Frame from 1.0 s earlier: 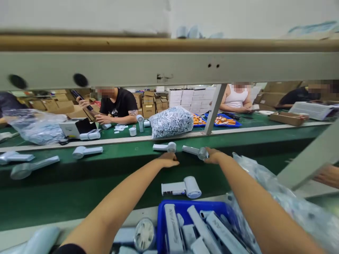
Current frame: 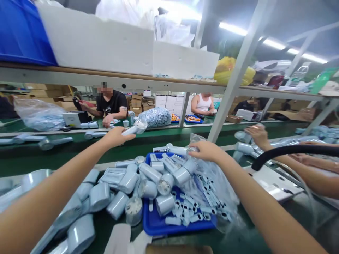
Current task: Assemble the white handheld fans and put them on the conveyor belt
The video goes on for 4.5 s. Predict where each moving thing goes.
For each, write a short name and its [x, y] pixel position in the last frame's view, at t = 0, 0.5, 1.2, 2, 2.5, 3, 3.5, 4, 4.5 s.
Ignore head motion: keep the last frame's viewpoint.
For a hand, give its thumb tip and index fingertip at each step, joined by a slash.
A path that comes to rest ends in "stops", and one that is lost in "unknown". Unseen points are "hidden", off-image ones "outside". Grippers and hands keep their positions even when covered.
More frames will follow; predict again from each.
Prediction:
white handheld fan: [135, 128] [105, 205] [123, 183] [114, 175] [117, 174] [119, 173] [130, 173] [126, 183] [130, 182]
white handheld fan: [183, 151] [177, 160] hidden hidden hidden hidden hidden hidden hidden
small fan handle cover plate: hidden hidden [203, 204] [122, 177] [123, 176] [119, 185] [122, 195] [116, 201] [120, 202]
left hand: [136, 137]/[129, 138] [110, 215]/[113, 211] [125, 191]/[129, 187] [109, 181]/[110, 167] [110, 183]/[111, 167] [124, 198]/[115, 169] [120, 204]/[119, 173] [119, 214]/[119, 193] [124, 214]/[125, 186]
right hand: [189, 152]/[188, 147] [178, 163]/[180, 157] [200, 208]/[196, 204] [118, 181]/[124, 170] [118, 176]/[123, 173] [118, 179]/[124, 176] [119, 193]/[123, 174] [114, 204]/[112, 180] [115, 200]/[112, 176]

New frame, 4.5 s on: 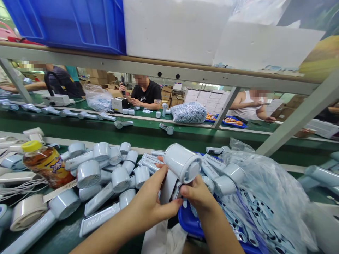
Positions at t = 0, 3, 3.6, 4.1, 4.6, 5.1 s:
white handheld fan: [177, 171] [199, 140] [203, 145] stops
white handheld fan: [167, 128] [167, 128] [197, 125] [198, 121] [188, 168] [173, 165]
small fan handle cover plate: hidden hidden hidden hidden [233, 206] [201, 173]
left hand: [180, 200]/[180, 175] [198, 140]/[195, 139] [185, 129]/[184, 127] [190, 124]/[184, 123] [185, 160]/[186, 170] [171, 160]/[173, 162]

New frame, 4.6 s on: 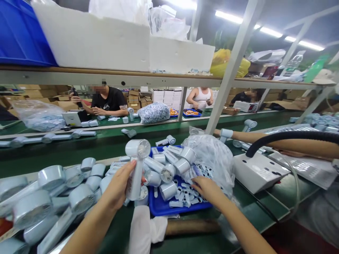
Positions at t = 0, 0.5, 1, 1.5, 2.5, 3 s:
white handheld fan: [137, 166] [123, 167] [107, 168] [115, 162] [122, 160] [128, 161]
small fan handle cover plate: [193, 183] [145, 167] [132, 161] [124, 169] [130, 172] [132, 176]
left hand: [139, 160]/[143, 169] [122, 164]/[128, 165] [114, 170]/[121, 164] [127, 172]/[126, 165] [133, 179]/[125, 157] [134, 186]/[131, 160]
right hand: [195, 185]/[192, 182] [143, 168]/[150, 163] [129, 166]/[131, 160] [124, 172]/[127, 166] [126, 170]/[136, 170] [131, 175]/[128, 159]

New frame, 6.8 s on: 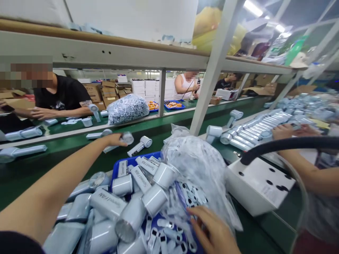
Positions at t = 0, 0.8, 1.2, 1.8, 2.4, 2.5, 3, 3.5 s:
white handheld fan: [120, 142] outside outside outside outside outside outside outside
small fan handle cover plate: hidden [142, 232] outside outside hidden hidden outside hidden
left hand: [127, 141]/[124, 138] outside outside outside unknown
right hand: [192, 217]/[184, 210] [139, 240]/[146, 215] outside outside unknown

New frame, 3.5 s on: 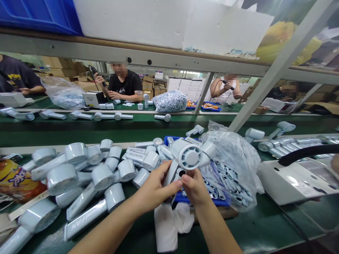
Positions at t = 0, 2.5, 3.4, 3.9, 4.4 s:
white handheld fan: [184, 164] [188, 129] [193, 131] stops
white handheld fan: [163, 118] [163, 118] [181, 115] [171, 137] [150, 154]
left hand: [182, 181]/[184, 168] [186, 128]/[184, 128] [179, 117]/[178, 116] [183, 140]/[174, 132] [153, 153]/[155, 154]

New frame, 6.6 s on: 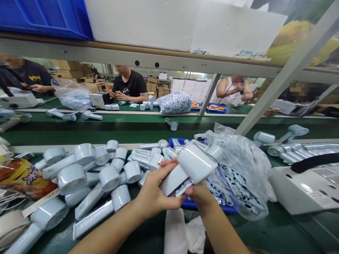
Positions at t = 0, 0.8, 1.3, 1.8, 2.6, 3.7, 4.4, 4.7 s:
white handheld fan: [188, 169] [165, 153] [141, 144] [115, 133] [136, 145] [150, 152] [169, 162] [192, 181]
white handheld fan: [172, 124] [172, 124] [173, 122] [172, 123] [127, 231] [132, 237] stops
small fan handle cover plate: [184, 188] [166, 166] [143, 153] [120, 141] [139, 149] [159, 166] [172, 185] [183, 199]
left hand: [185, 195]/[183, 164] [169, 171]/[164, 154] unknown
right hand: [190, 189]/[170, 160] [177, 161]/[171, 153] [174, 125]/[175, 123] [181, 129]/[175, 120] [152, 225]/[139, 205] [160, 163]/[169, 178] [176, 197]/[159, 155] [183, 225]/[164, 163]

